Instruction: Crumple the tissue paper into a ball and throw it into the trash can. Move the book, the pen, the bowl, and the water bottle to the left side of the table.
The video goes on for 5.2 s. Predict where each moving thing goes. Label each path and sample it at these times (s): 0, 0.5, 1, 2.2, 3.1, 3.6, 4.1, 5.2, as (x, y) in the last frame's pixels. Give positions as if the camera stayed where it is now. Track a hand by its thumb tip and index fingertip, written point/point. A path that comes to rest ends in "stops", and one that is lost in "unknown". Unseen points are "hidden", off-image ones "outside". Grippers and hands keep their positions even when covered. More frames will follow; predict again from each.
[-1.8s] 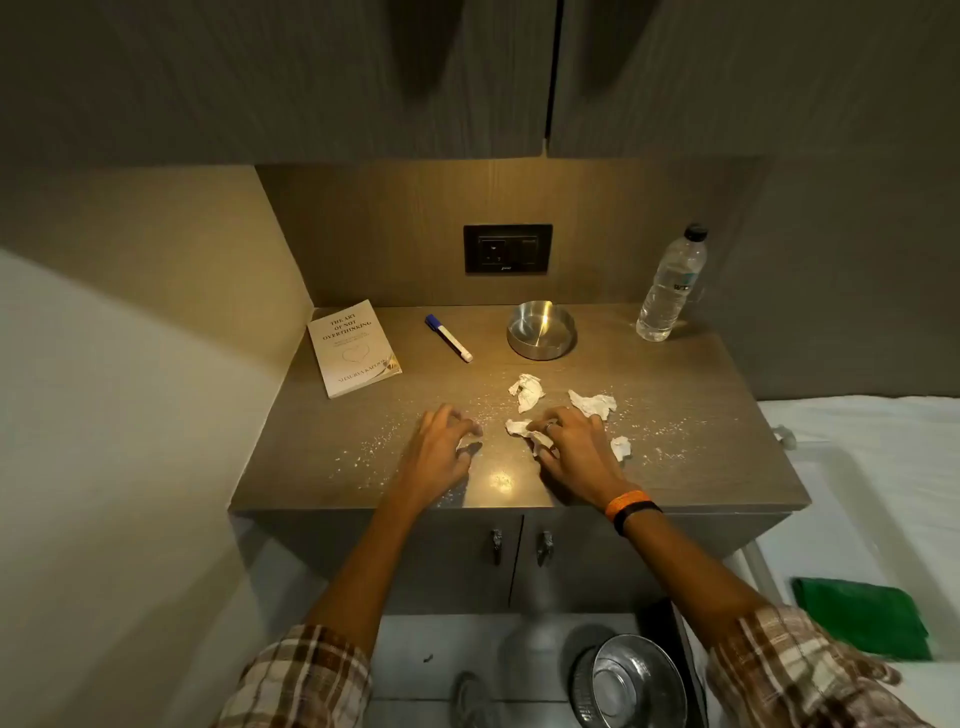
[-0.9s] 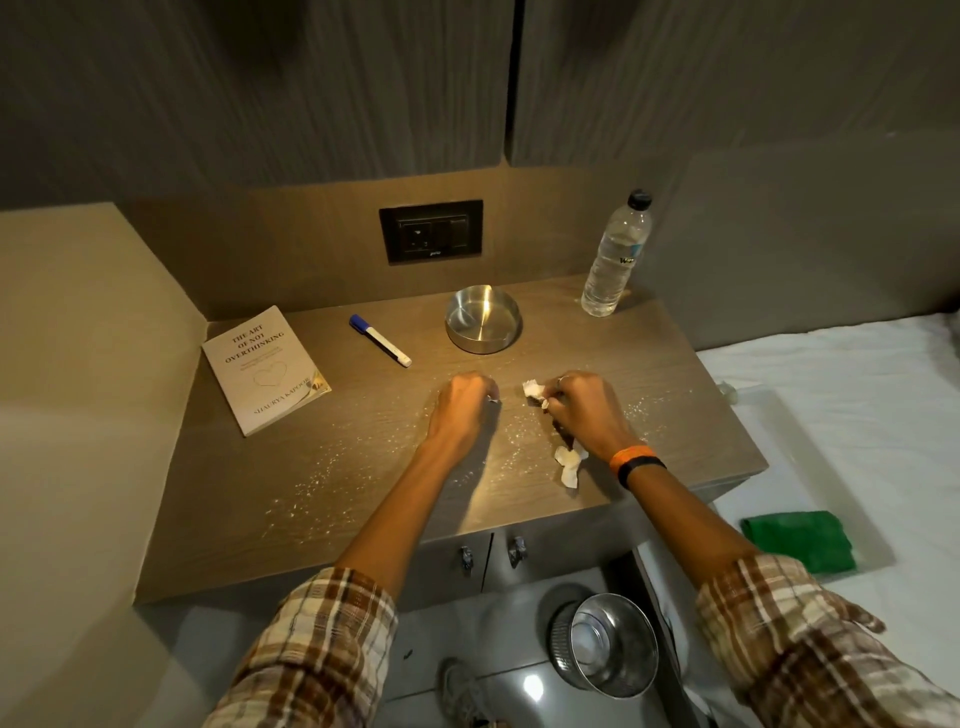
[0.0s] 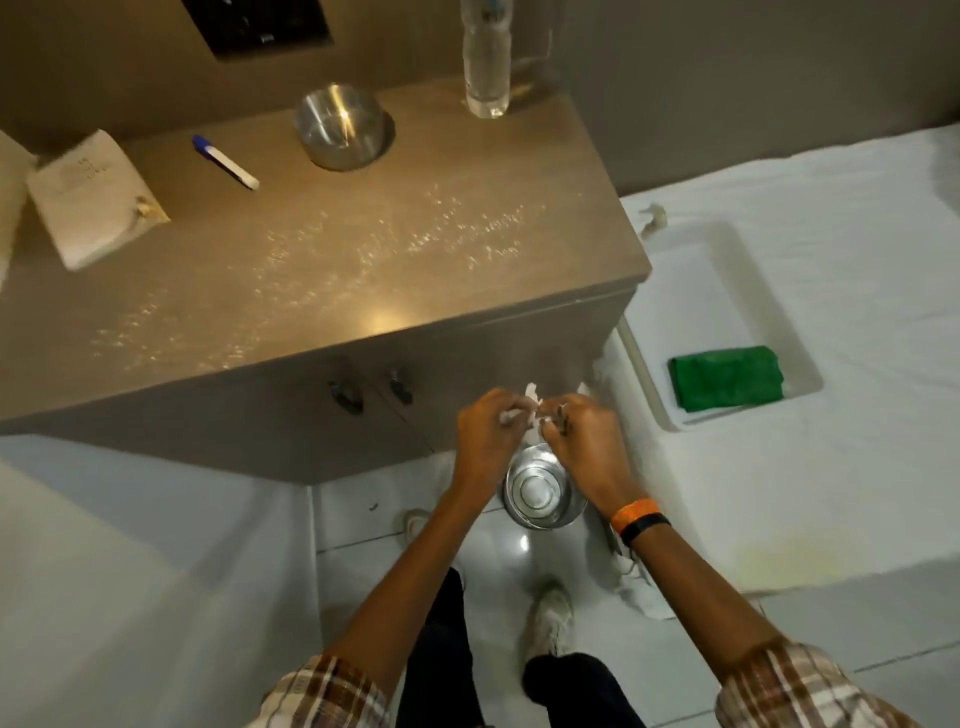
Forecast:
crumpled white tissue paper: (533, 411) (553, 479) (545, 475) hidden hidden hidden hidden hidden
paperback book: (94, 198) hidden hidden (87, 196) (70, 213) stops
white marker pen with blue cap: (226, 162) (226, 162) (226, 162) (226, 162) (226, 162) (214, 154) (40, 188) (16, 204)
small steel bowl: (342, 126) (342, 126) (342, 126) (342, 126) (342, 126) (322, 134) (106, 178) (66, 166)
left hand: (523, 418)/(530, 410) (548, 490)/(546, 466) (551, 478)/(538, 431) (109, 257)/(93, 222) (146, 207)/(146, 192) (214, 176)/(217, 173) (28, 212)/(33, 209) (311, 170)/(267, 123)
right hand: (552, 428)/(545, 426) (564, 489)/(558, 479) (550, 466)/(561, 433) (137, 211)/(145, 205) (181, 184)/(199, 160) (303, 171)/(335, 180) (98, 208)/(122, 207) (326, 167)/(374, 104)

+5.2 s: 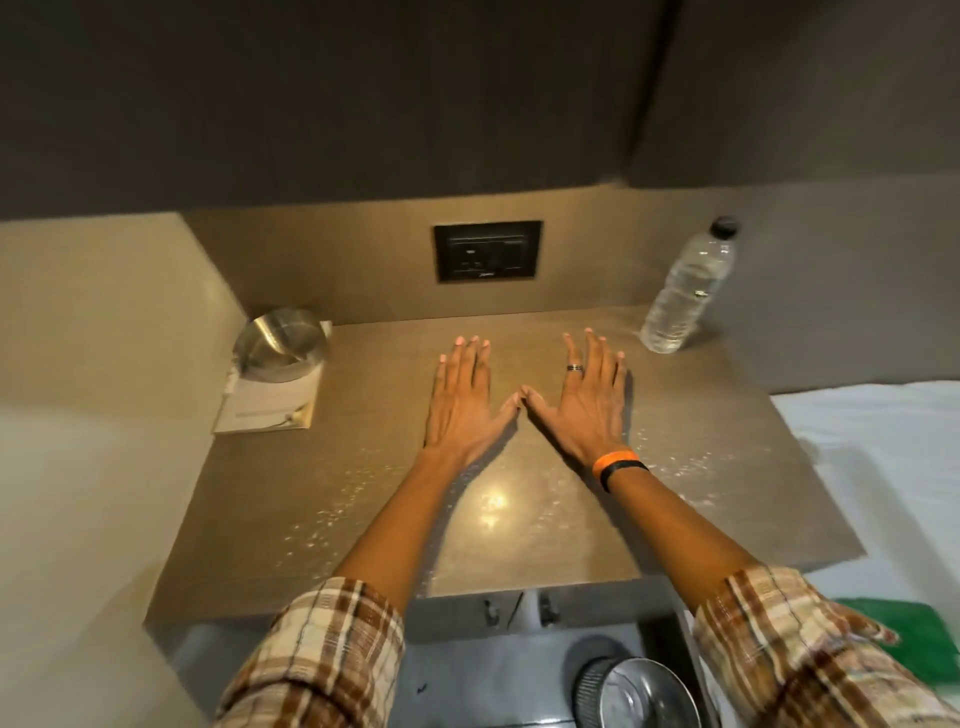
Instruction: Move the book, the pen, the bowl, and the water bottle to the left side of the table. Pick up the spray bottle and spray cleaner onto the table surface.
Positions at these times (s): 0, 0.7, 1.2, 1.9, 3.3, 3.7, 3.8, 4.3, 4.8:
clear water bottle with black cap: (687, 288) (682, 284) (446, 304) (345, 289) (354, 303) stops
clear spray bottle: hidden (821, 451) hidden hidden (799, 470) (907, 411) (917, 385) (549, 533) (420, 528)
left hand: (517, 393)/(480, 344) (561, 395)/(523, 349) (391, 424)/(350, 376) (369, 424)/(333, 378) (784, 424)/(732, 371) (765, 410)/(713, 365) (745, 401)/(690, 356) (379, 469)/(345, 424) (276, 495)/(264, 453)
right hand: (526, 388)/(575, 339) (639, 321)/(666, 322) (421, 348)/(453, 333) (334, 347)/(386, 311) (813, 446)/(805, 443) (907, 345)/(904, 388) (932, 299)/(904, 345) (496, 442)/(496, 480) (389, 429)/(389, 470)

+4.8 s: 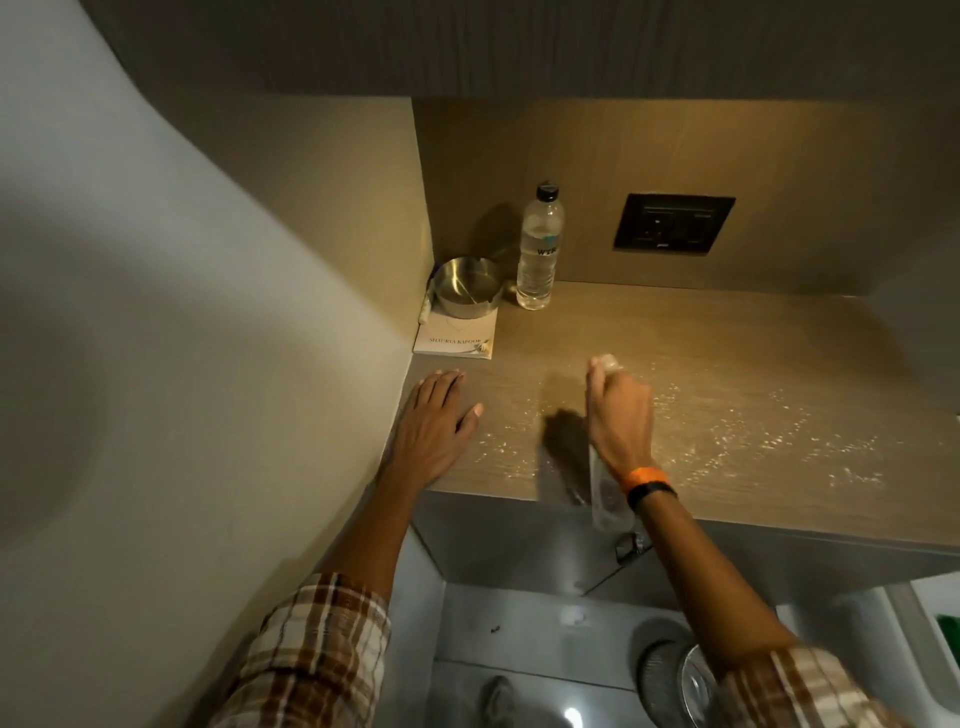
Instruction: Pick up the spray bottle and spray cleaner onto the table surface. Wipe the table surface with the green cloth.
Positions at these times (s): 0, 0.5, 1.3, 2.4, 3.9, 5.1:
clear spray bottle: (607, 450) (737, 537) outside outside outside outside
green cloth: (951, 635) (951, 635) (951, 635) (951, 635) outside (936, 472)
left hand: (477, 406)/(462, 373) (586, 394)/(565, 358) (774, 390)/(729, 351) outside/(916, 376) outside (776, 382)/(751, 347)
right hand: (600, 359)/(591, 395) (722, 436)/(719, 491) (955, 382)/(952, 435) outside outside (870, 432)/(948, 440)

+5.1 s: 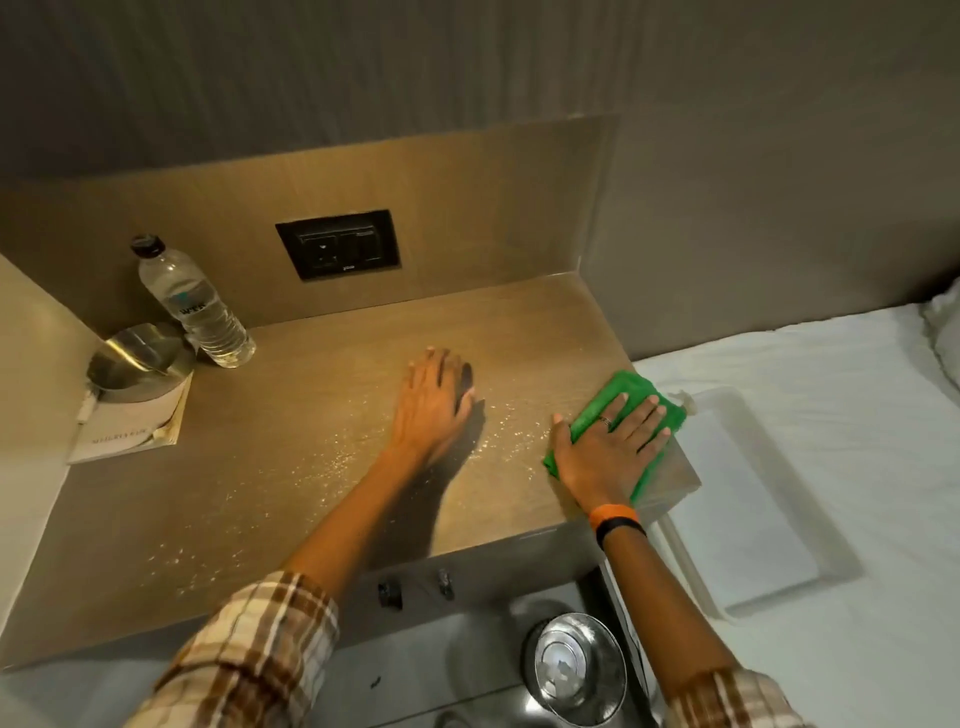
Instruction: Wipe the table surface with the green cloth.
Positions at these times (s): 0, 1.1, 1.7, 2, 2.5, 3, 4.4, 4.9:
green cloth: (615, 434) (480, 428) (457, 355) (401, 350) (387, 472) (368, 465) (343, 502) (197, 544)
left hand: (471, 387)/(450, 355) (434, 355)/(412, 333) (484, 351)/(462, 321) (434, 345)/(397, 329) (417, 468)/(386, 428) (278, 462)/(262, 423) (144, 478)/(127, 437) (208, 503)/(219, 461)
right hand: (557, 413)/(623, 399) (425, 435)/(465, 384) (518, 415)/(547, 381) (512, 415)/(546, 379) (511, 420)/(544, 383) (336, 467)/(339, 431) (300, 507)/(323, 456) (243, 540)/(231, 508)

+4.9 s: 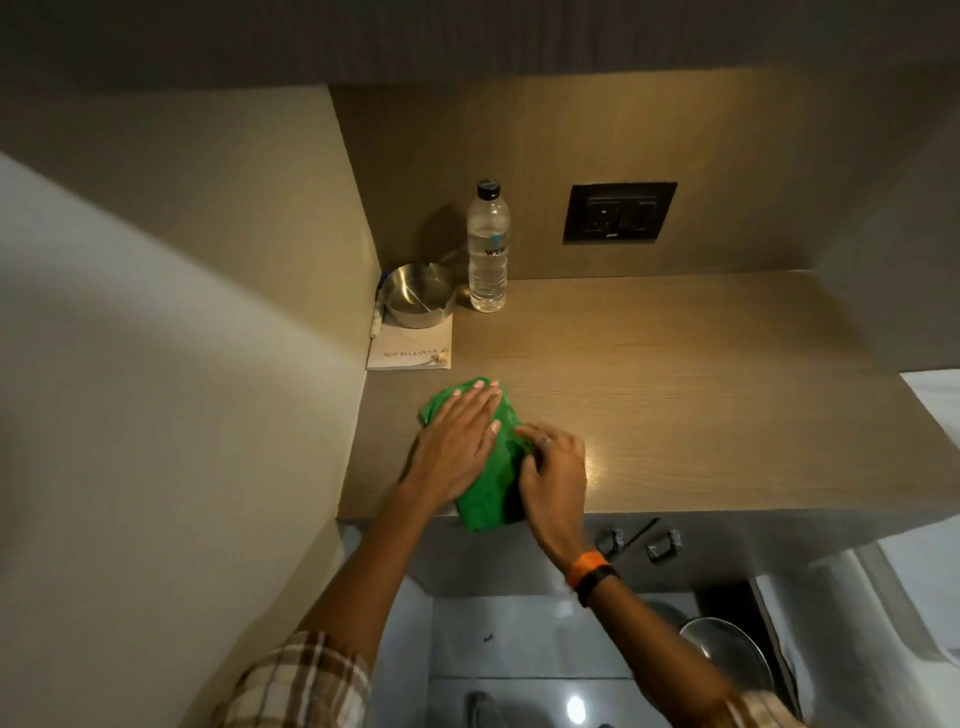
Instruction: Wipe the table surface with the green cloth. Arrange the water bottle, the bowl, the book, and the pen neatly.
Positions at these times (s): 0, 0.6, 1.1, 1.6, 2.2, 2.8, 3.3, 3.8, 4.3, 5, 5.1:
green cloth: (483, 455) (445, 473) (631, 484) (863, 494) outside outside (956, 582) stops
left hand: (495, 421)/(497, 388) (423, 465)/(379, 447) (588, 475)/(578, 484) (825, 479)/(785, 471) outside (941, 589)/(935, 565) outside outside (625, 381)/(577, 335) (533, 384)/(490, 352) (533, 383)/(489, 348)
right hand: (531, 458)/(518, 430) (500, 451)/(487, 424) (696, 446)/(689, 420) (949, 471)/(936, 451) outside outside outside outside (635, 384)/(657, 338) (464, 290)/(490, 269) (469, 288)/(494, 271)

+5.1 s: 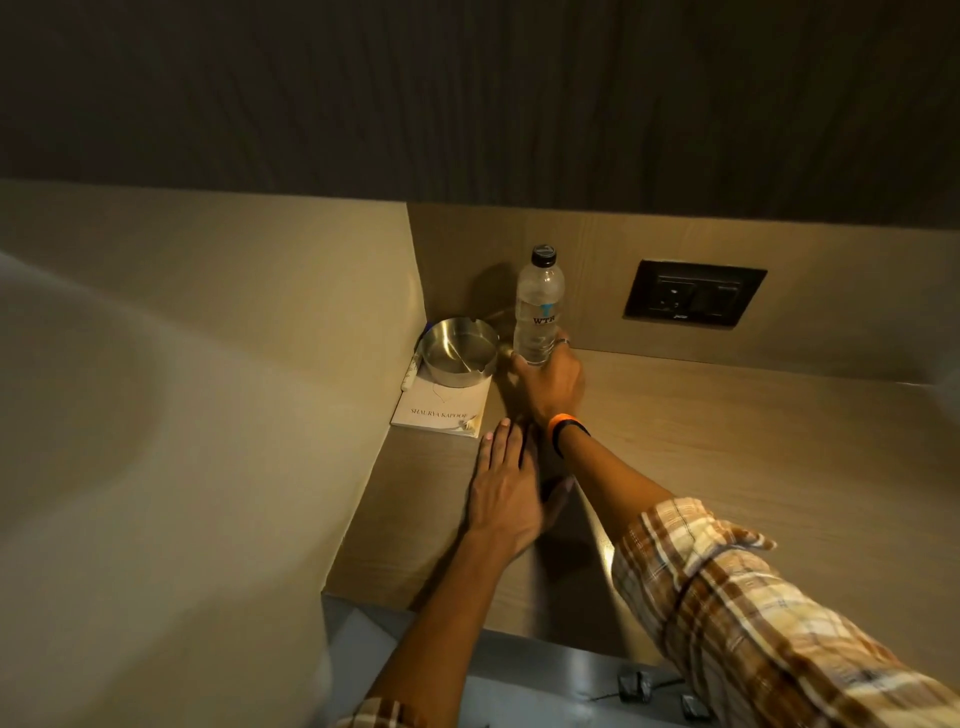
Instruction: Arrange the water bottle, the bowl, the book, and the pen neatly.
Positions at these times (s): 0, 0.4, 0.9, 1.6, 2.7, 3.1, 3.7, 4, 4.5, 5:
white marker pen with blue cap: (413, 366) (413, 366) (413, 366) (413, 366) (413, 366) (413, 366) (413, 366) (413, 366) (428, 346) (557, 361)
small steel bowl: (461, 351) (461, 351) (461, 351) (461, 351) (634, 367) (710, 390) stops
clear water bottle with black cap: (538, 309) (680, 349) (922, 360) (907, 375) stops
left hand: (568, 473)/(526, 422) (698, 507)/(649, 435) (860, 529)/(786, 449) (751, 527)/(679, 450) (635, 500)/(591, 425) (683, 501)/(634, 430) (581, 477)/(530, 410) (475, 469)/(422, 412) (461, 469)/(414, 419) (561, 474)/(514, 410)
right hand: (514, 354)/(544, 338) (662, 387)/(686, 382) (871, 399)/(896, 406) (772, 445)/(826, 415) (613, 405)/(632, 416) (686, 422)/(709, 438) (570, 405)/(586, 384) (420, 388)/(432, 366) (408, 371)/(416, 376) (552, 395)/(556, 384)

